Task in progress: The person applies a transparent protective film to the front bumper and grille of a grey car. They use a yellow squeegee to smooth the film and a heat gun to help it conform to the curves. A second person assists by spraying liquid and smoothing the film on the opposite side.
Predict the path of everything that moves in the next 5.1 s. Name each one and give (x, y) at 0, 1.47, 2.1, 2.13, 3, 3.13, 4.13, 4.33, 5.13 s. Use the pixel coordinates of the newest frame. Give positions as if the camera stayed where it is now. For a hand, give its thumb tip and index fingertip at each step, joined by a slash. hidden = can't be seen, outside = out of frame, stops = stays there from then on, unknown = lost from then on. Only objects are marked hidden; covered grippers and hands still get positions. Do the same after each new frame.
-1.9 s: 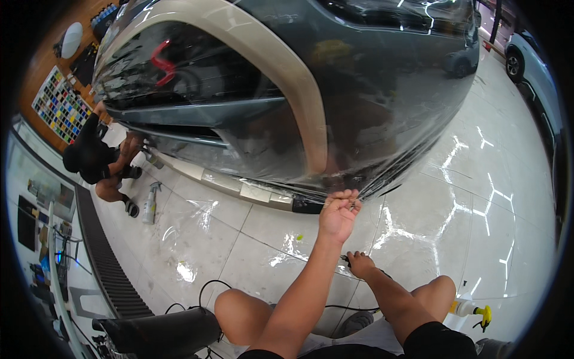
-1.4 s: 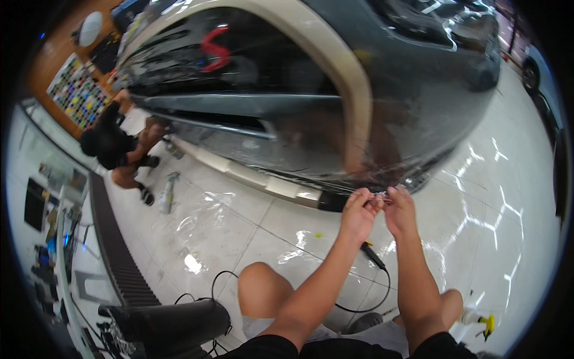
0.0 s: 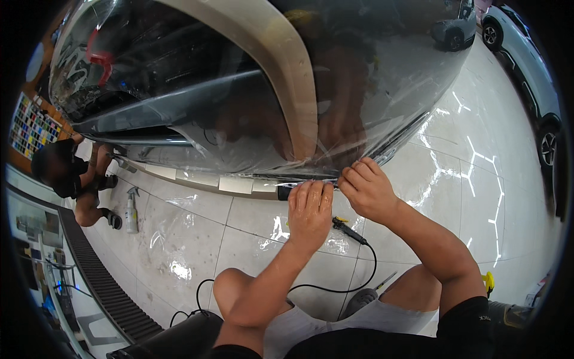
transparent protective film: (269, 103) (285, 92) (259, 90) (262, 92) (258, 110) (264, 113) (270, 102) (273, 105) (274, 96)
left hand: (325, 198)/(329, 186) (306, 152)/(340, 122) (299, 168)/(325, 145) (292, 172)/(311, 151) (293, 183)/(293, 178) (291, 185)/(291, 180) (317, 191)/(318, 178) (317, 185)/(318, 171) (322, 182)/(320, 163)
right hand: (349, 191)/(346, 181) (356, 199)/(357, 198) (353, 192)/(353, 193) (353, 191)/(353, 191) (351, 191)/(340, 180) (337, 180)/(324, 169) (343, 191)/(338, 181) (342, 186)/(339, 175) (342, 173)/(339, 162)

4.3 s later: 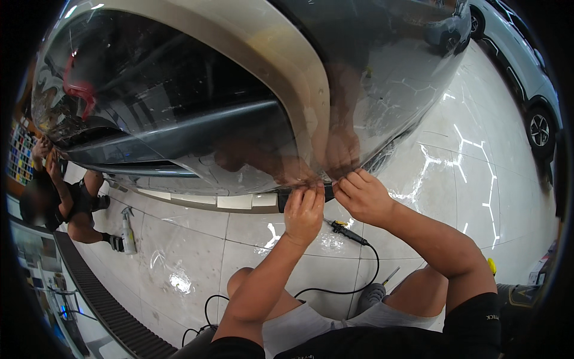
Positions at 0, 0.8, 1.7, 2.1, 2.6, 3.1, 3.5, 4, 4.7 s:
transparent protective film: (269, 121) (269, 110) (238, 102) (224, 97) (242, 92) (235, 93) (222, 87) (210, 81) (220, 97)
left hand: (320, 200)/(320, 187) (323, 196)/(321, 177) (324, 190)/(320, 172) (316, 191)/(313, 173) (314, 198)/(313, 189) (256, 329)/(255, 324) (257, 324)/(253, 313) (267, 306)/(263, 303) (273, 284)/(262, 279)
right hand: (346, 200)/(342, 190) (345, 187)/(341, 176) (338, 183)/(335, 174) (328, 179)/(329, 174) (321, 173)/(321, 174) (324, 172)/(324, 172) (319, 171)/(319, 172) (320, 167)/(318, 168) (310, 172)/(307, 175)

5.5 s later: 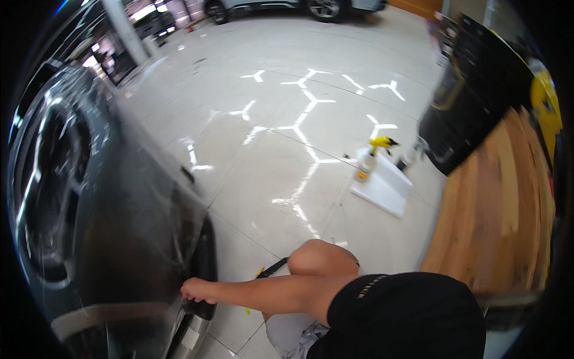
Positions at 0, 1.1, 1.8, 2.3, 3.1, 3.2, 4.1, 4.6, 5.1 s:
transparent protective film: (121, 247) (114, 307) (114, 307) (115, 304) (115, 301) (114, 296) (96, 278) (109, 267) (117, 291)
left hand: outside/(281, 358) (342, 355)/(327, 356) (335, 355)/(330, 356) (333, 356)/(332, 357) outside/(339, 358) outside outside outside outside
right hand: (185, 289)/(185, 289) (190, 277)/(189, 276) (189, 276)/(189, 275) (188, 273)/(189, 273) (187, 271)/(186, 272) (186, 268)/(185, 270) (183, 234)/(185, 239) (191, 252)/(189, 256) (192, 272)/(193, 272)

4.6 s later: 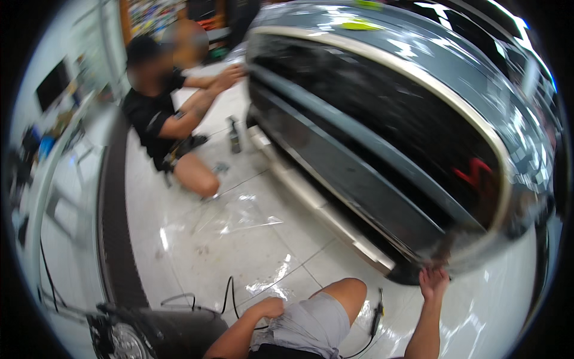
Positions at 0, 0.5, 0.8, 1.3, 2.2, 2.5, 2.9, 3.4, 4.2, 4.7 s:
transparent protective film: (422, 171) (414, 182) (418, 173) (416, 181) (420, 183) (421, 179) (419, 183) (419, 183) (429, 207) (419, 197)
left hand: (280, 311)/(275, 312) (282, 323)/(280, 322) (294, 327)/(293, 325) (304, 339)/(303, 336) outside (299, 355)/(298, 352) outside outside (410, 289)/(409, 282) (413, 261)/(411, 264)
right hand: (440, 267)/(434, 263) (424, 266)/(422, 266) (423, 263)/(422, 263) (417, 261)/(415, 259) (417, 258)/(414, 256) (417, 257)/(413, 255) (417, 256)/(414, 254) (416, 259)/(414, 257) (417, 269)/(417, 263) (432, 291)/(436, 277)

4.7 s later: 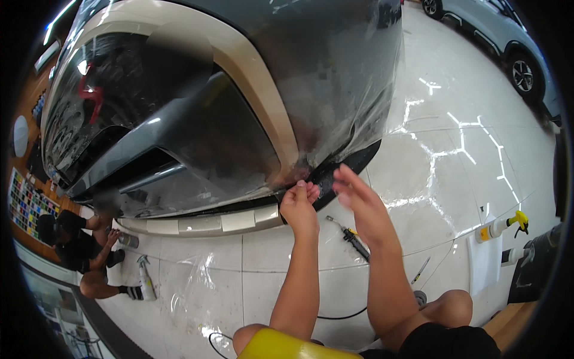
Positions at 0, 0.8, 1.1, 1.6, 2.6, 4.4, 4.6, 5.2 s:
transparent protective film: (224, 126) (225, 111) (227, 102) (243, 107) (180, 144) (182, 133) (183, 132) (201, 131)
yellow squeegee: (291, 346) (259, 10) (319, 139) (334, 190) (406, 277) (398, 273) (394, 218) (296, 200)
white spray bottle with yellow trigger: (496, 229) (496, 229) (496, 229) (496, 229) (477, 207) (428, 217) stops
left hand: (301, 181)/(306, 184) (303, 181)/(308, 183) (307, 181)/(313, 184) (307, 179)/(311, 182) (253, 202)/(258, 207) (277, 201)/(282, 204) (278, 199)/(283, 202) (287, 197)/(291, 198)
right hand: (341, 203)/(336, 176) (313, 33)/(276, 4) (317, 152)/(311, 134) (354, 187)/(346, 172) (487, 193)/(494, 190) (391, 273)/(397, 264) (395, 221)/(395, 210) (301, 209)/(290, 199)

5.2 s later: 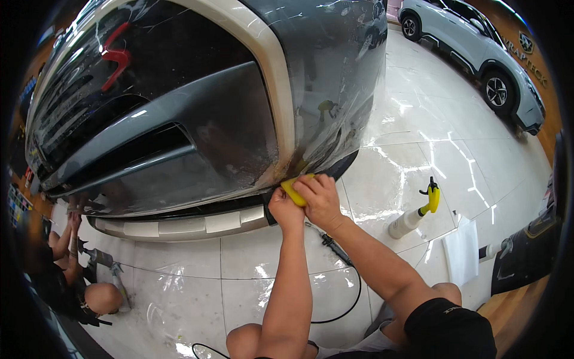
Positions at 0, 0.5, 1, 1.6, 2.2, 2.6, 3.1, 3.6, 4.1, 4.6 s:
transparent protective film: (220, 108) (218, 126) (206, 107) (167, 110) (186, 104) (164, 139) (162, 131) (162, 126) (158, 114) (134, 119)
yellow squeegee: (297, 189) (262, 214) (278, 194) (297, 215) (217, 353) (303, 342) stops
slim utility knife: (401, 269) (401, 269) (401, 269) (401, 269) (401, 269) (401, 269) (401, 269) (398, 231) (357, 86) (36, 119)
left hand: (293, 182)/(297, 183) (249, 208)/(253, 204) (231, 222)/(234, 217) (109, 113)/(121, 109) (140, 96)/(157, 86) (73, 138)/(83, 127) (69, 133)/(72, 131) (89, 127)/(94, 125) (99, 119)/(106, 113) (102, 113)/(111, 111)
right hand: (310, 189)/(303, 178) (261, 222)/(257, 209) (272, 197)/(279, 180) (285, 223)/(289, 209) unknown

